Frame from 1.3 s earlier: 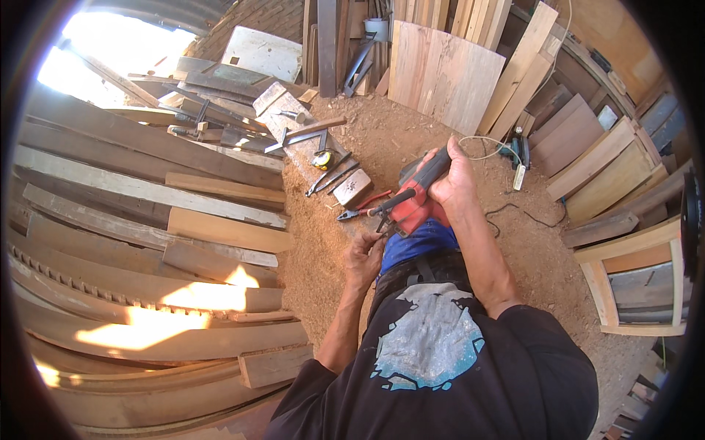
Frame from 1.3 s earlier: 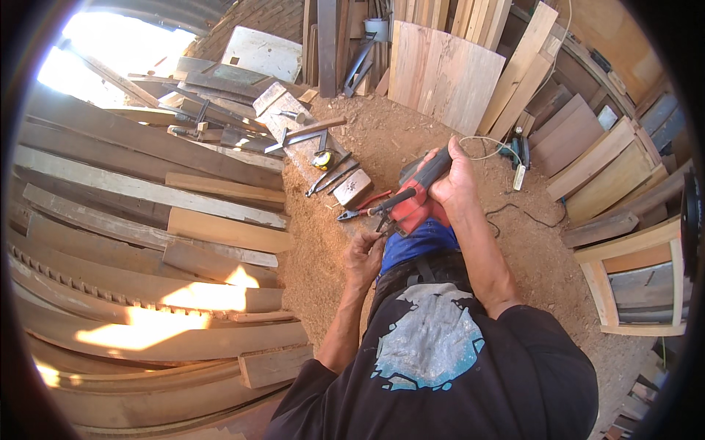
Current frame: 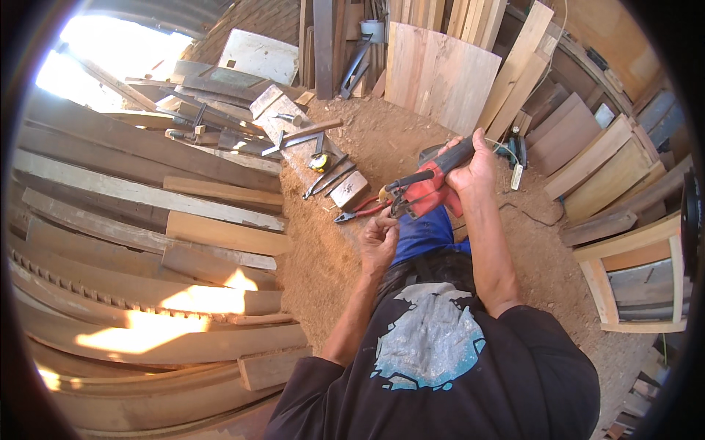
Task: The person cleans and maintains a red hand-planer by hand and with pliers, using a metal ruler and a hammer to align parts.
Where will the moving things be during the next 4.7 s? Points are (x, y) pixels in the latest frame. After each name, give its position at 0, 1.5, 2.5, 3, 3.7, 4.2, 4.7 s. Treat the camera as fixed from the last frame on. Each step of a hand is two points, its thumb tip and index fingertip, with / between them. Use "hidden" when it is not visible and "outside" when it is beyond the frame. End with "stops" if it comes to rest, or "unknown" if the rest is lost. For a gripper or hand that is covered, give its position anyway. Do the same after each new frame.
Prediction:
right hand: (479, 128)/(467, 135) (483, 137)/(472, 143) (483, 143)/(471, 148) (480, 143)/(468, 148) (488, 145)/(474, 151) (483, 144)/(470, 150) (435, 154)/(425, 157)

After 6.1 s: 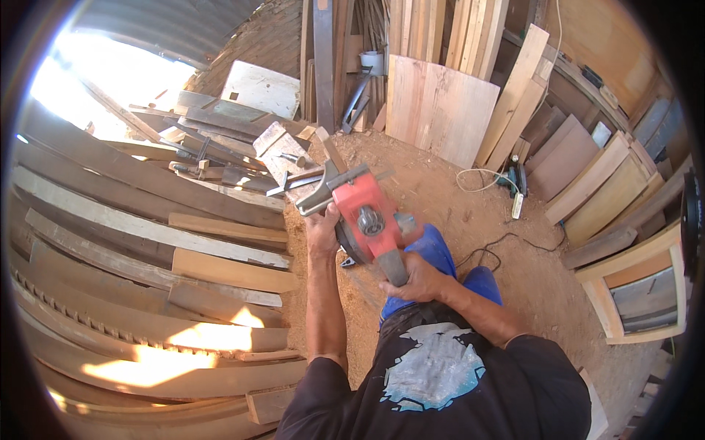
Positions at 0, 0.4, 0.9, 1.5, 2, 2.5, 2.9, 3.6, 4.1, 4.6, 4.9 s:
red electric hand planer: (363, 214) (363, 230) (391, 259) (394, 282) (390, 295) (389, 283) (382, 276) (391, 276) (397, 289) (387, 300) (384, 301)
metal try square ruler: (303, 183) (303, 183) (303, 183) (303, 183) (303, 183) (303, 183) (303, 184) (356, 154) (491, 178) (439, 236) (431, 240)
left hand: (328, 203)/(331, 187) (324, 217)/(327, 183) (370, 263)/(379, 228) (368, 284)/(378, 246) (364, 316)/(376, 292) (379, 305)/(390, 278) (370, 299)/(381, 274) (373, 297)/(386, 273) (368, 294)/(381, 280) (353, 313)/(359, 285) (346, 317)/(359, 301)
right hand: (382, 287)/(376, 264) (381, 298)/(374, 279) (390, 318)/(384, 294) (409, 329)/(399, 311) (439, 244)/(441, 241) (339, 210)/(335, 197) (323, 208)/(322, 199) (427, 176)/(419, 161) (500, 226)/(499, 207) (449, 260)/(439, 264) (447, 271)/(434, 265)

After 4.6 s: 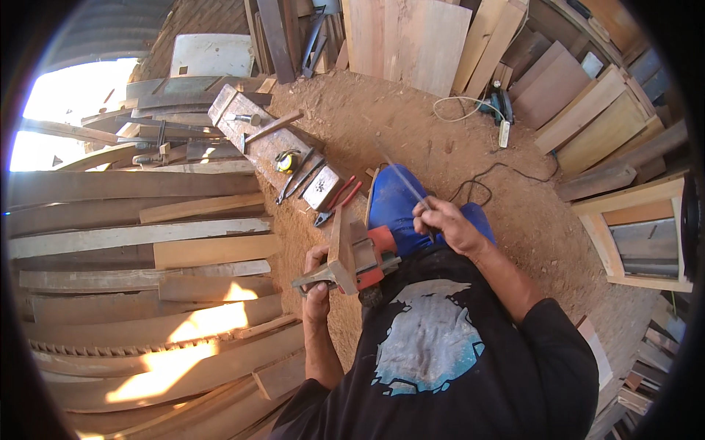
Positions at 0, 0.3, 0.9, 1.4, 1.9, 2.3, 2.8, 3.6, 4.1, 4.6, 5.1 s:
metal try square ruler: (410, 185) (399, 194) (424, 201) (422, 211) (420, 205) (361, 162) (319, 213) (320, 216) (316, 216) (314, 217) (317, 209)
left hand: (323, 286)/(329, 249) (318, 289)/(334, 265) (319, 288)/(338, 263) (320, 288)/(338, 264) (321, 288)/(340, 262) (331, 277)/(340, 254) (343, 283)/(346, 257) (346, 283)/(349, 257) (344, 280)/(348, 253) (340, 280)/(346, 255) (329, 270)/(338, 249)
right hand: (428, 208)/(417, 213) (425, 224)/(410, 217) (455, 196)/(471, 202) (450, 202)/(467, 208) (450, 198)/(462, 207) (392, 176)/(398, 186) (339, 212)/(343, 206) (341, 214)/(340, 209) (344, 218)/(341, 206) (344, 215)/(340, 206) (346, 193)/(348, 189)

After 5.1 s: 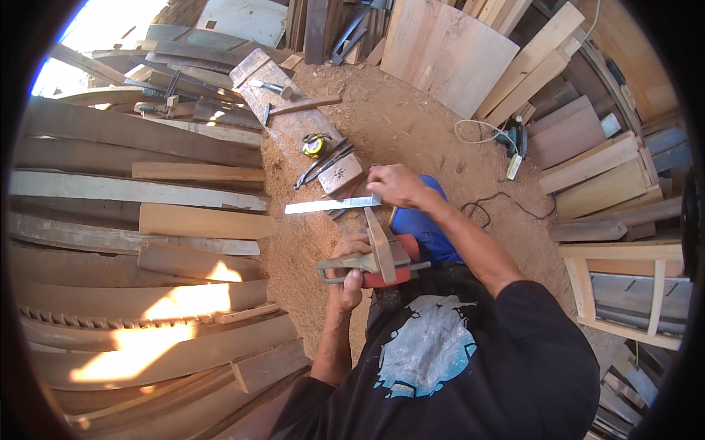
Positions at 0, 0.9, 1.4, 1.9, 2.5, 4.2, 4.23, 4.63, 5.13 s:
red electric hand planer: (388, 262) (410, 234) (408, 243) (406, 251) (403, 255) (397, 258) (398, 259) (400, 263) (392, 261)
left hand: (362, 273)/(368, 251) (384, 234)/(389, 222) (384, 239)/(388, 230) (380, 251)/(384, 238) (379, 255)/(382, 238) (370, 263)/(374, 246) (370, 264)/(374, 247) (375, 273)/(377, 254) (362, 268)/(369, 250)
right hand: (374, 193)/(375, 189) (423, 244)/(433, 242) (443, 254)/(449, 243) (439, 256)/(435, 250) (436, 258)/(432, 253) (429, 266)/(428, 260) (430, 266)/(429, 260) (429, 272)/(431, 269) (423, 267)/(424, 266)

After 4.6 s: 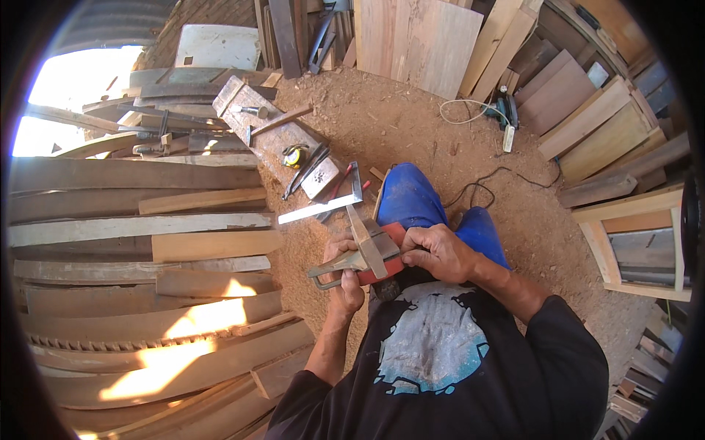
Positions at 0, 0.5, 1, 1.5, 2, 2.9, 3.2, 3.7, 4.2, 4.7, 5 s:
red electric hand planer: (376, 254) (369, 253) (368, 238) (367, 239) (367, 249) (356, 255) (355, 252) (360, 248) (363, 261) (350, 265) (356, 268)
wooden-handled hammer: (278, 122) (278, 122) (278, 122) (278, 122) (278, 122) (278, 122) (278, 122) (274, 134) (438, 175) (427, 221) (393, 231)
left hand: (352, 267)/(356, 248) (340, 264)/(350, 246) (342, 240)/(349, 224) (347, 239)/(353, 226) (342, 255)/(349, 232) (327, 277)/(343, 255) (323, 270)/(343, 256) (327, 266)/(340, 254) (332, 274)/(339, 253) (326, 273)/(322, 261) (335, 282)/(331, 268)
right hand: (404, 258)/(408, 256) (398, 254)/(401, 254) (385, 247)/(399, 237) (391, 243)/(396, 233) (399, 248)/(399, 248) (330, 133)/(323, 109) (321, 129)/(310, 107) (300, 143)/(300, 149) (431, 185)/(433, 190) (414, 214)/(404, 198) (381, 223)/(368, 221)

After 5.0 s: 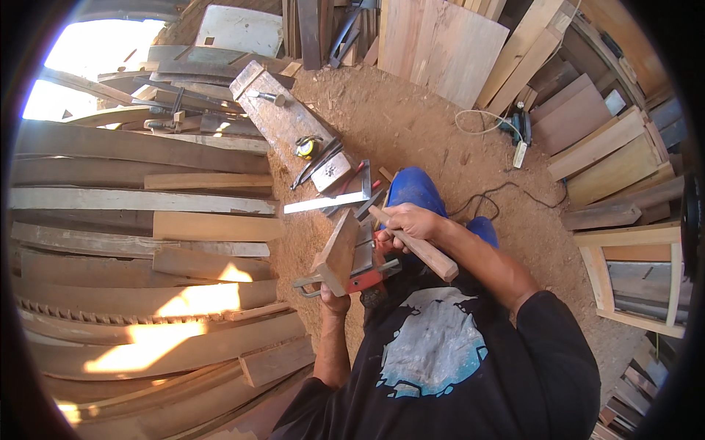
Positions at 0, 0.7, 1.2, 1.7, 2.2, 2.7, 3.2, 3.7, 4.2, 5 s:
red electric hand planer: (358, 264) (361, 259) (366, 259) (368, 260) (362, 258) (344, 249) (345, 248) (346, 250) (369, 263) (365, 265)
wooden-handled hammer: (399, 232) (405, 232) (410, 231) (407, 230) (442, 214) (424, 234) (434, 224) (422, 233) (395, 191) (384, 190)
left hand: (335, 276)/(332, 262) (334, 273)/(340, 257) (337, 277)/(343, 256) (334, 278)/(345, 257) (329, 267)/(336, 248) (308, 254)/(321, 233) (309, 254)/(320, 232) (310, 255)/(323, 234) (342, 284)/(342, 265) (344, 297)/(349, 268)
right hand: (388, 222)/(375, 219) (393, 221)/(378, 207) (395, 222)/(380, 209) (396, 227)/(378, 209) (440, 228)/(437, 218) (417, 242)/(427, 238) (421, 233)/(429, 232) (416, 241)/(426, 238) (388, 198)/(381, 192) (368, 190)/(369, 179)

